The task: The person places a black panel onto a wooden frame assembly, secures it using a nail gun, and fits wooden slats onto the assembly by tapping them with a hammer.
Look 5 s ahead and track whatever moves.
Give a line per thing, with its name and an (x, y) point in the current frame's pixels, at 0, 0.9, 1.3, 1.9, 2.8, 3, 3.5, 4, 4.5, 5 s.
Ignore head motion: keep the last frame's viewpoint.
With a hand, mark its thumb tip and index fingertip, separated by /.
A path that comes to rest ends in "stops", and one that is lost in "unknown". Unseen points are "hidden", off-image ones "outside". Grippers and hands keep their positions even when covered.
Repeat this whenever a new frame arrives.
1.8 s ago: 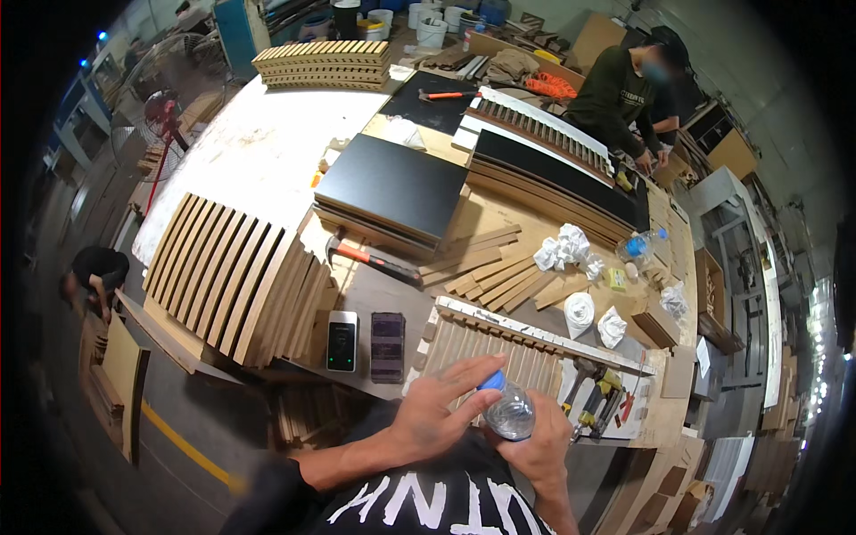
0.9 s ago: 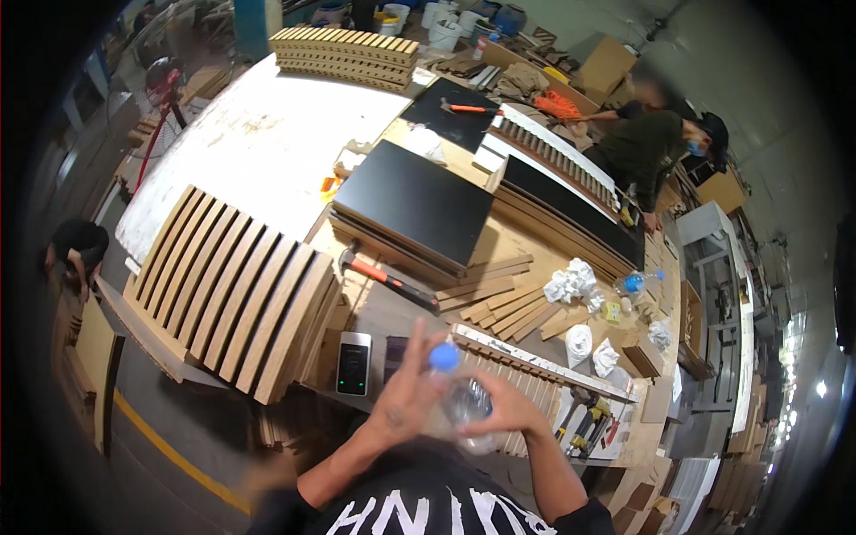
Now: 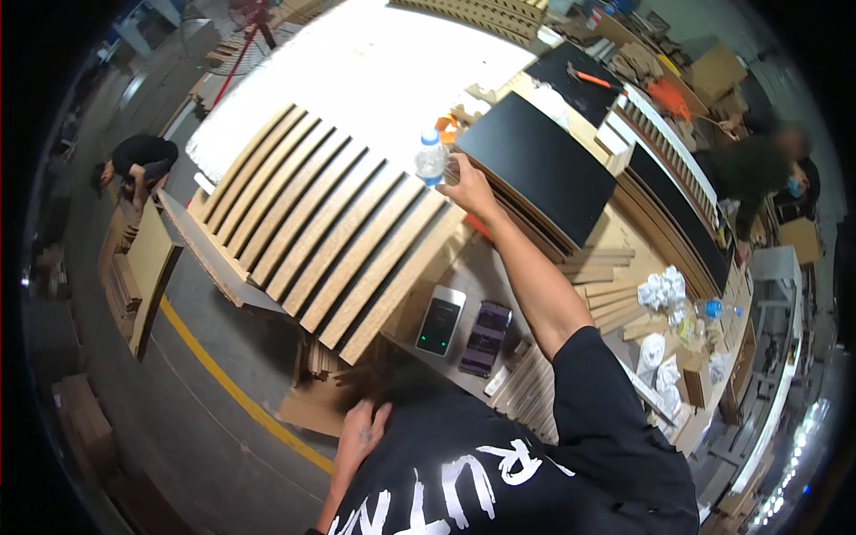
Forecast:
left hand: (387, 407)/(379, 397) (410, 396)/(404, 384) (410, 397)/(403, 387) (417, 395)/(414, 385) (421, 386)/(418, 380) (424, 383)/(421, 377) (431, 383)/(428, 378) (442, 367)/(445, 367) (430, 367)/(433, 378) (435, 364)/(432, 379)
right hand: (437, 188)/(451, 159) (484, 348)/(500, 303) (491, 336)/(508, 299) (497, 330)/(510, 301) (509, 363)/(512, 337) (497, 367)/(496, 344) (493, 373)/(489, 351) (493, 380)/(490, 352) (514, 359)/(517, 331) (508, 348)/(511, 315)

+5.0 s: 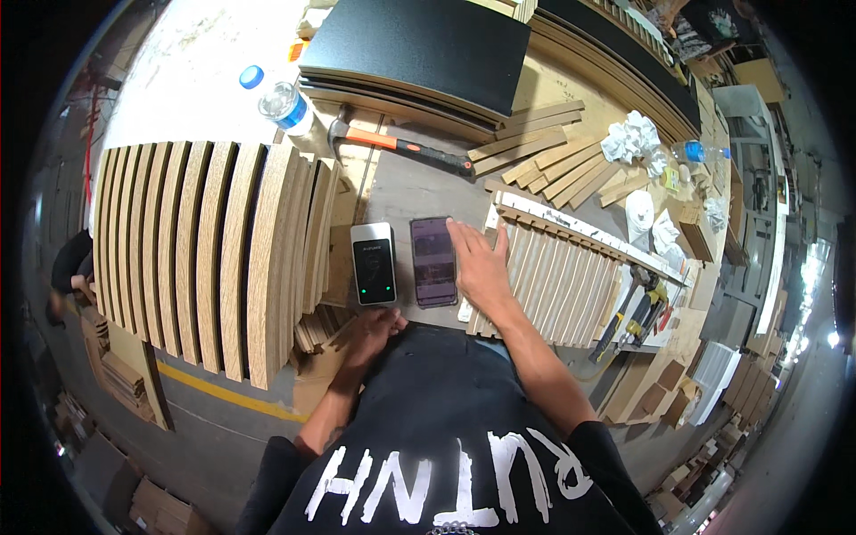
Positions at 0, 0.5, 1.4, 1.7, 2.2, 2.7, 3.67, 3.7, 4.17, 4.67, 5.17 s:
black rectangular panel: (419, 51) (419, 51) (419, 51) (419, 51) (419, 51) (419, 51) (446, 60) (450, 61) (645, 261) (664, 342) (690, 368)
left hand: (396, 308)/(402, 322) (397, 308)/(404, 322) (384, 309)/(394, 320) (396, 354)/(399, 358) (430, 336)/(429, 337) (405, 378)/(409, 375) (368, 348)/(372, 345) (370, 346)/(375, 343) (428, 331)/(423, 318) (443, 314)/(437, 292) (427, 298)/(422, 277)
right hand: (466, 261)/(454, 222) (467, 259)/(451, 223) (629, 243)/(635, 233) (643, 304)/(647, 297) (599, 334)/(614, 326) (502, 112)/(512, 124) (530, 115)/(522, 113) (534, 118)/(526, 116) (656, 366)/(655, 332) (624, 425)/(650, 429) (633, 445)/(645, 447)

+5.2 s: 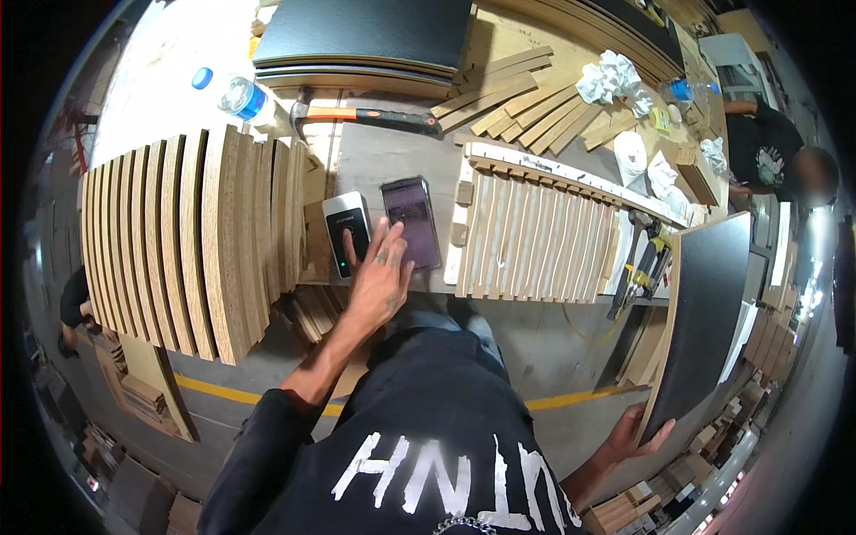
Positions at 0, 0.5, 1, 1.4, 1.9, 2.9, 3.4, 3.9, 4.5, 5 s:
black rectangular panel: (704, 314) (681, 308) (682, 311) (679, 302) (596, 293) (662, 348) (631, 318) (580, 289) (546, 238) (536, 228)
left hand: (409, 265)/(401, 244) (399, 259)/(401, 241) (396, 247)/(403, 221) (400, 228)/(409, 202) (508, 254)/(527, 257) (488, 301)/(464, 239) (506, 310)/(499, 264) (505, 289)/(487, 271) (492, 254)/(461, 235) (498, 250)/(465, 233)
right hand: (650, 407)/(663, 408) (648, 415)/(658, 400) (656, 416)/(658, 400) (656, 408)/(659, 392) (633, 383)/(640, 361) (704, 343)/(690, 304) (661, 325)/(671, 300) (624, 305)/(630, 300) (605, 272)/(611, 275) (614, 260)/(617, 263)

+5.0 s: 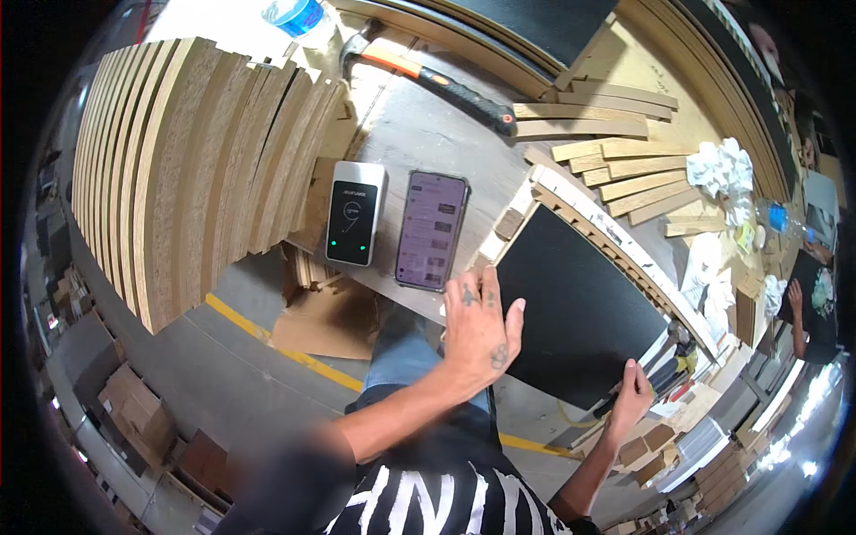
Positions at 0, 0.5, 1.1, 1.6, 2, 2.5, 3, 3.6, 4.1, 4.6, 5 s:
left hand: (517, 305)/(490, 268) (522, 311)/(493, 267) (526, 322)/(502, 270) (474, 362)/(448, 312) (442, 343)/(461, 348) (510, 375)/(499, 363) (625, 278)/(628, 233) (607, 272)/(616, 233) (545, 244)/(521, 211) (562, 248)/(541, 214) (513, 211)/(482, 174)
right hand: (632, 363)/(633, 364) (634, 365)/(622, 375) (632, 355)/(628, 368) (618, 351)/(642, 356) (603, 394)/(595, 388) (603, 392)/(582, 384) (581, 377)/(542, 375) (555, 379)/(533, 382) (638, 331)/(651, 329) (657, 338)/(657, 334) (633, 295)/(638, 296)

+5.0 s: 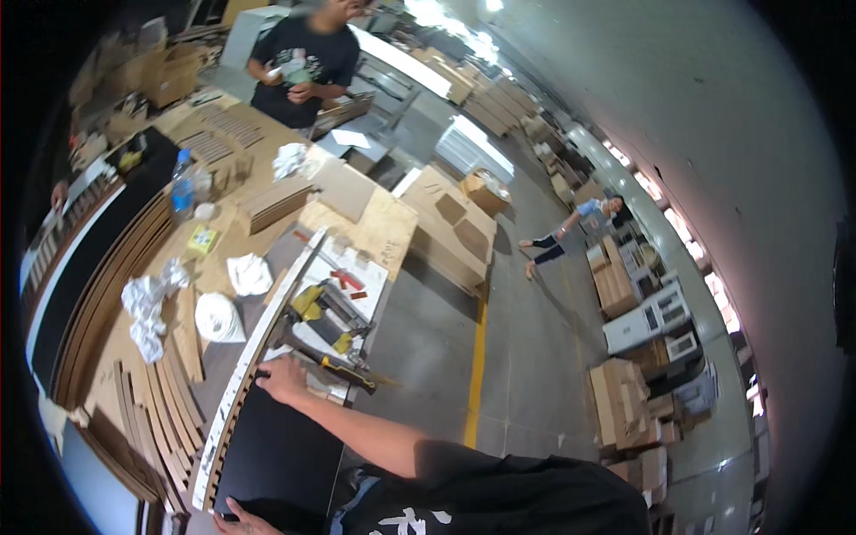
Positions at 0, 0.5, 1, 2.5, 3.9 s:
left hand: (226, 499)/(213, 514) (220, 491)/(209, 510) (216, 457)/(194, 460) (256, 366)/(252, 364) (243, 362)/(237, 356)
right hand: (259, 383)/(262, 371) (247, 380)/(252, 370) (243, 373)/(243, 369) (241, 367)/(244, 364) (237, 365)/(237, 363)

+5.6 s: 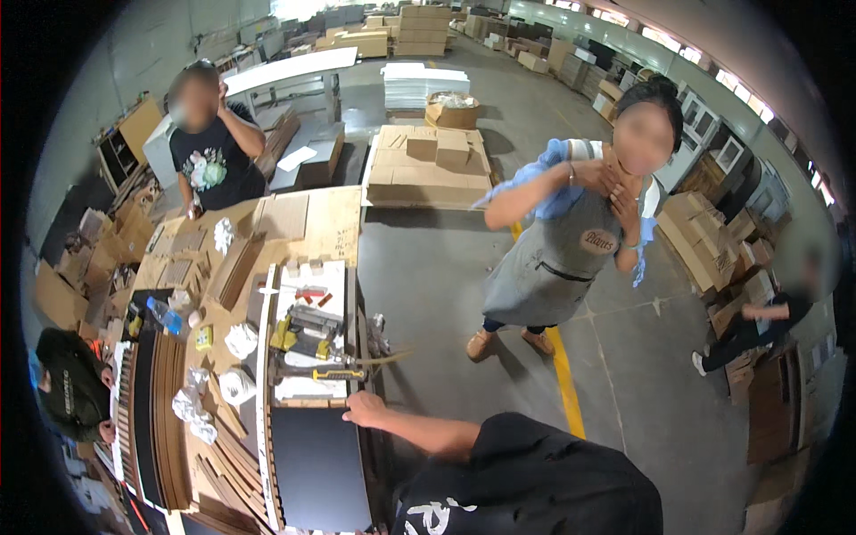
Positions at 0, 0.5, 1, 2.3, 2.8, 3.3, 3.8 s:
left hand: (361, 526)/(363, 529) (359, 509)/(354, 513) (367, 516)/(356, 526) (368, 508)/(355, 498) (334, 502)/(348, 480) stops
right hand: (344, 419)/(352, 408) (340, 417)/(350, 409) (340, 424)/(348, 416) (339, 460)/(348, 461) stops

